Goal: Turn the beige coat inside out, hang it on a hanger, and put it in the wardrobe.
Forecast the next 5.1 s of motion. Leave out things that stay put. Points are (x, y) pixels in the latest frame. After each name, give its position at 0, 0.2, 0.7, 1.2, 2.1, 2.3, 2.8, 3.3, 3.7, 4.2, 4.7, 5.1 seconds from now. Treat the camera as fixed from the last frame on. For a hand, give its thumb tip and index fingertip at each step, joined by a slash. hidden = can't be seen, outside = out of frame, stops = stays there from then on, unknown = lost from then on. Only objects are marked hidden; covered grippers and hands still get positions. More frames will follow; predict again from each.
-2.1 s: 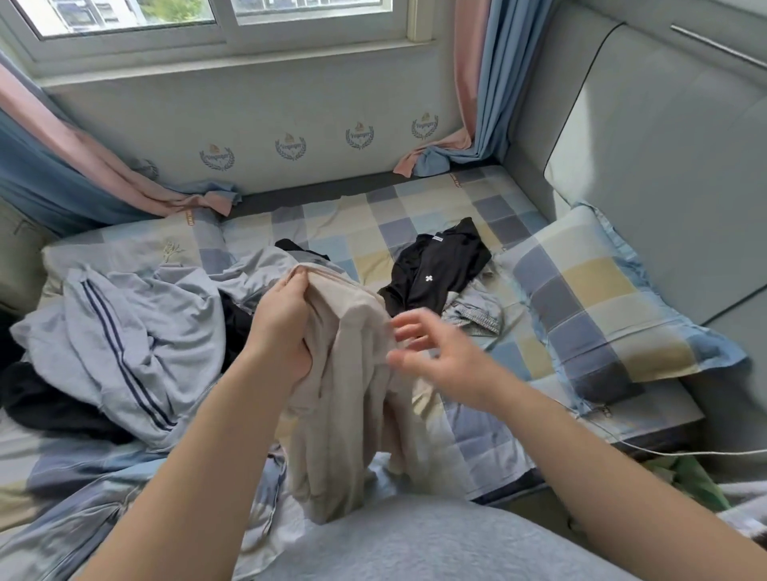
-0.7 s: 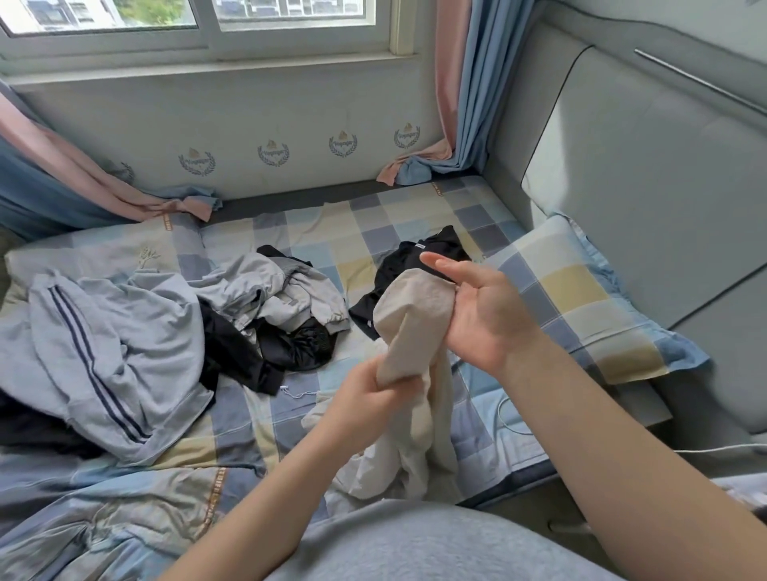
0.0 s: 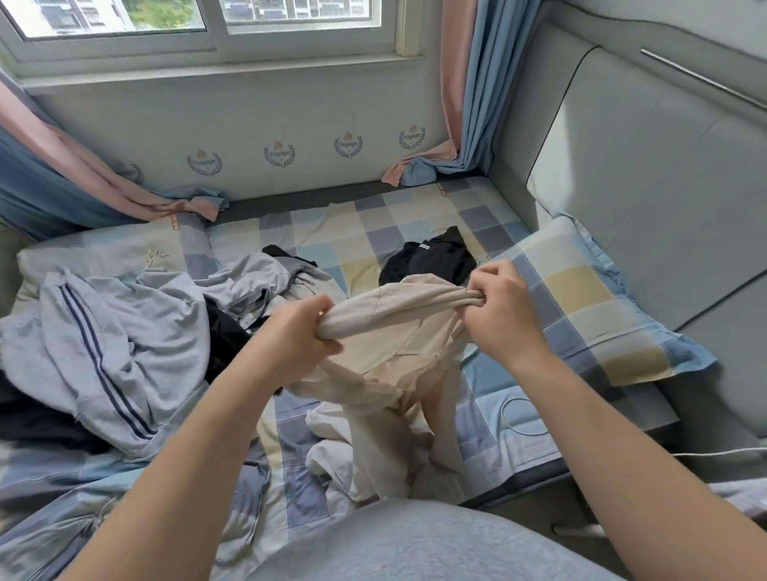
beige zip-up coat: (393, 371) (400, 360) (391, 382) (360, 384) (398, 389) (398, 391) (369, 402) (326, 426) (273, 447) (248, 527) outside outside
left hand: (338, 345)/(333, 329) (287, 321)/(305, 319) (321, 309)/(358, 323) (328, 289)/(372, 295) (376, 414)/(374, 417) (345, 394)/(347, 385) (313, 369)/(322, 358) (263, 392)/(259, 393) (184, 427)/(192, 421) (174, 483)/(189, 471) outside outside
right hand: (465, 298)/(469, 308) (498, 300)/(491, 293) (473, 309)/(456, 308) (380, 381)/(395, 404) (457, 334)/(440, 325) (482, 322)/(467, 316) (439, 355)/(421, 361) (404, 419)/(399, 418) (360, 475)/(365, 480) outside outside unknown

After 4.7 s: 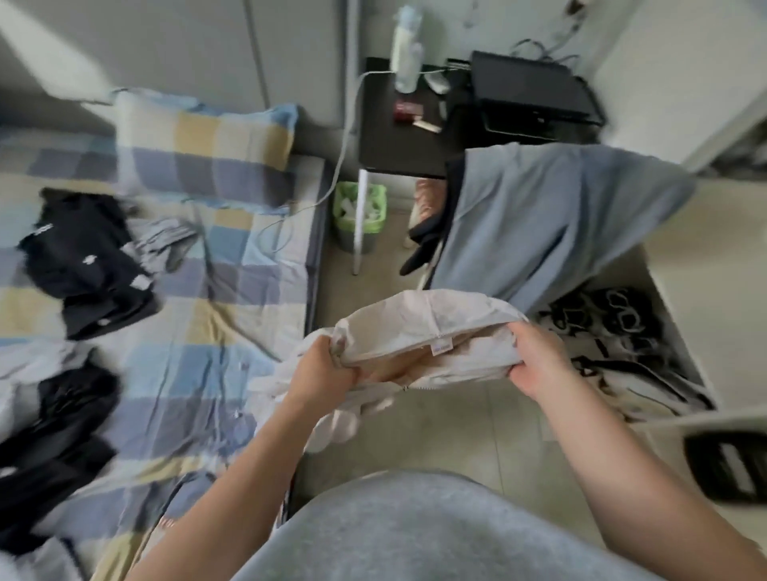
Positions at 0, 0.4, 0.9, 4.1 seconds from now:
beige zip-up coat: (401, 350) (579, 364) (718, 341) outside
left hand: (360, 370)/(343, 359) (498, 328)/(516, 332) (640, 268)/(638, 271) unknown
right hand: (497, 329)/(494, 319) (710, 385)/(703, 372) outside unknown

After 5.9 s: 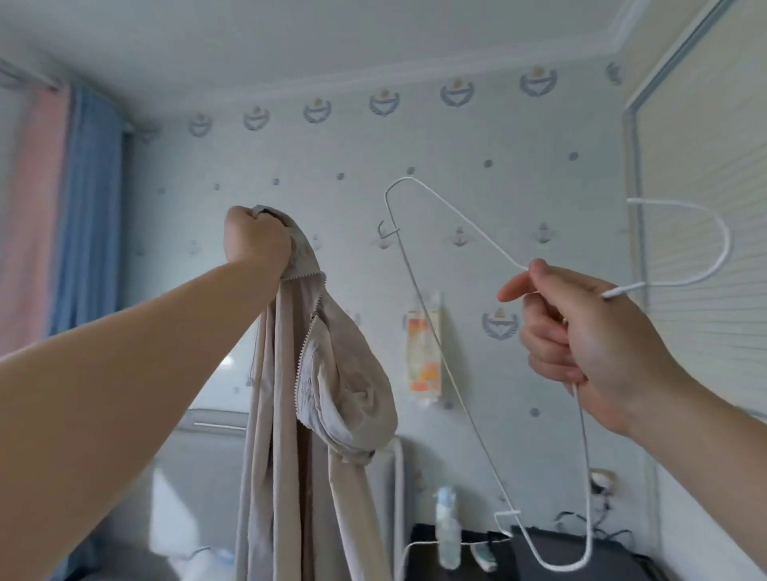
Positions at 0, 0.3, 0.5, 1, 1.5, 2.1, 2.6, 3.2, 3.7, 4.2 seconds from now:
beige zip-up coat: (318, 413) (109, 542) outside outside outside outside outside outside outside outside
white wire hanger: (509, 329) (273, 453) outside outside outside outside outside outside outside outside
left hand: (250, 224)/(263, 220) (125, 328)/(121, 336) (36, 476)/(34, 479) outside outside outside outside outside outside outside
right hand: (530, 266)/(507, 300) (301, 408)/(281, 444) outside outside outside outside outside outside outside outside

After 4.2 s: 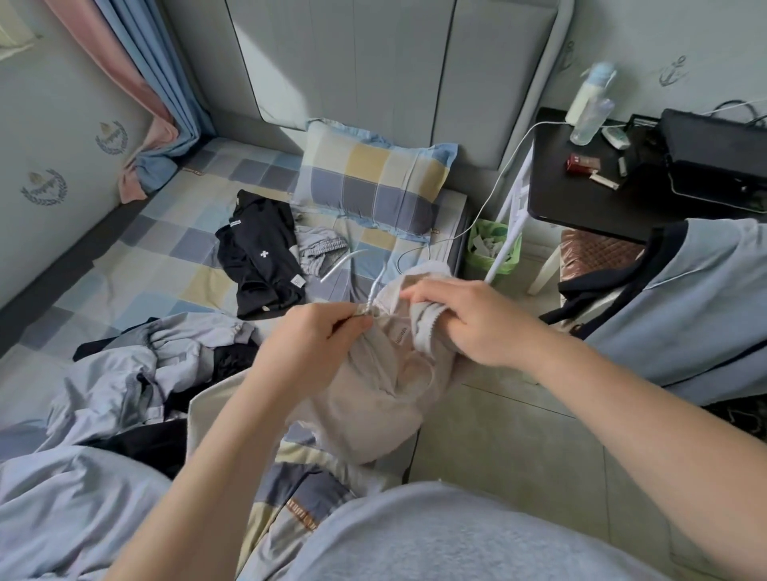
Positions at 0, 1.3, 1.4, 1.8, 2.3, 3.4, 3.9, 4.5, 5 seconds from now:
beige zip-up coat: (378, 389) (383, 361) (384, 361) (422, 366) (450, 354) (459, 327) (465, 340) (617, 391) outside
white wire hanger: (378, 317) (409, 295) (413, 297) (417, 251) (461, 223) (461, 188) (518, 240) (660, 262) outside
left hand: (367, 317)/(353, 347) (326, 236)/(325, 241) (325, 238)/(328, 239) (356, 261)/(334, 270) (382, 216)/(373, 231) (401, 194)/(408, 203) (455, 232)/(459, 240) (657, 245)/(637, 276) outside
right hand: (440, 310)/(405, 311) (410, 287)/(435, 314) (418, 287)/(443, 315) (414, 242)/(448, 273) (460, 219)/(455, 241) (609, 279)/(609, 280) (568, 273)/(549, 280) outside/(744, 361) outside

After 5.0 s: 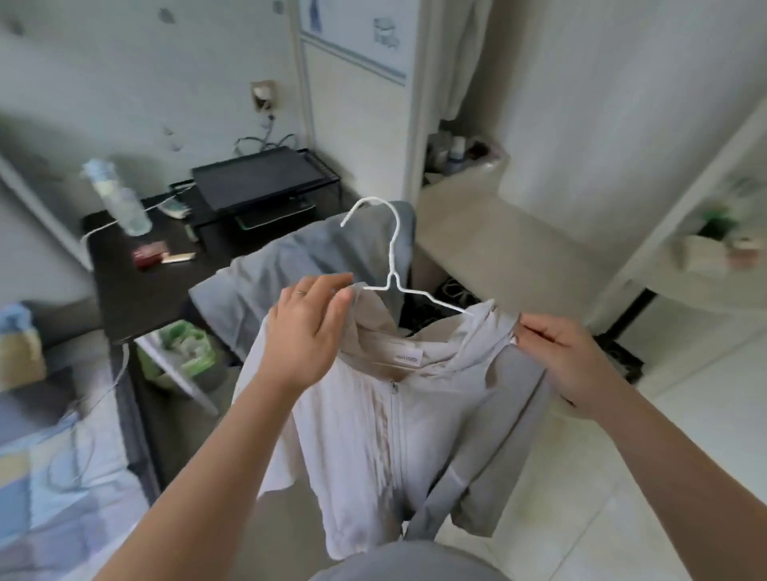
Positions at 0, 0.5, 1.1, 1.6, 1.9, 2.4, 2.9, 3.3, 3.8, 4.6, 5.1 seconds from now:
beige zip-up coat: (395, 425) (531, 293) (499, 130) outside outside outside outside outside outside outside outside
white wire hanger: (393, 290) (563, 158) outside outside outside outside outside outside outside outside outside
left hand: (342, 287)/(351, 280) (494, 232)/(489, 214) (510, 66)/(515, 63) outside outside outside outside outside outside outside outside
right hand: (507, 328)/(512, 351) (618, 254)/(605, 240) outside outside outside outside outside outside outside outside outside

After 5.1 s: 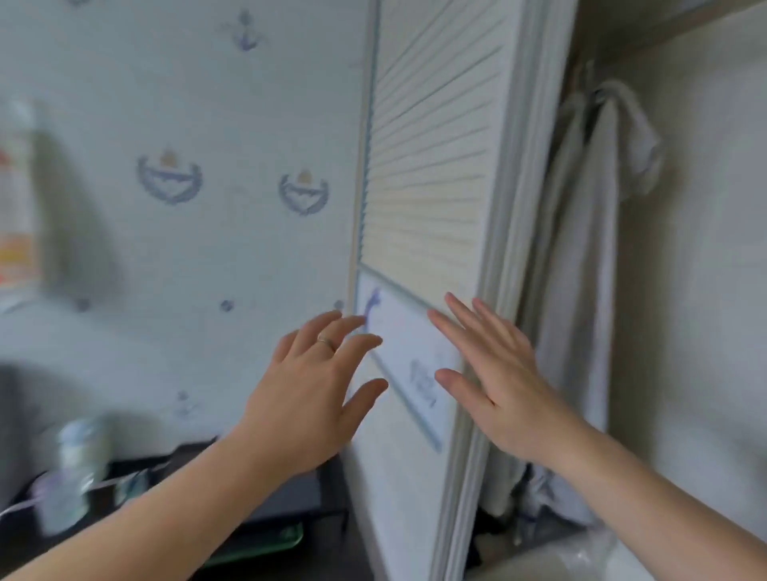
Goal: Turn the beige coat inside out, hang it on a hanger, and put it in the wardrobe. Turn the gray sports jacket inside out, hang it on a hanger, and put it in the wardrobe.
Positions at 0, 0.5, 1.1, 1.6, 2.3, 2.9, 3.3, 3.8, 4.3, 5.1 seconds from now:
right hand: (442, 369)/(431, 310) outside unknown

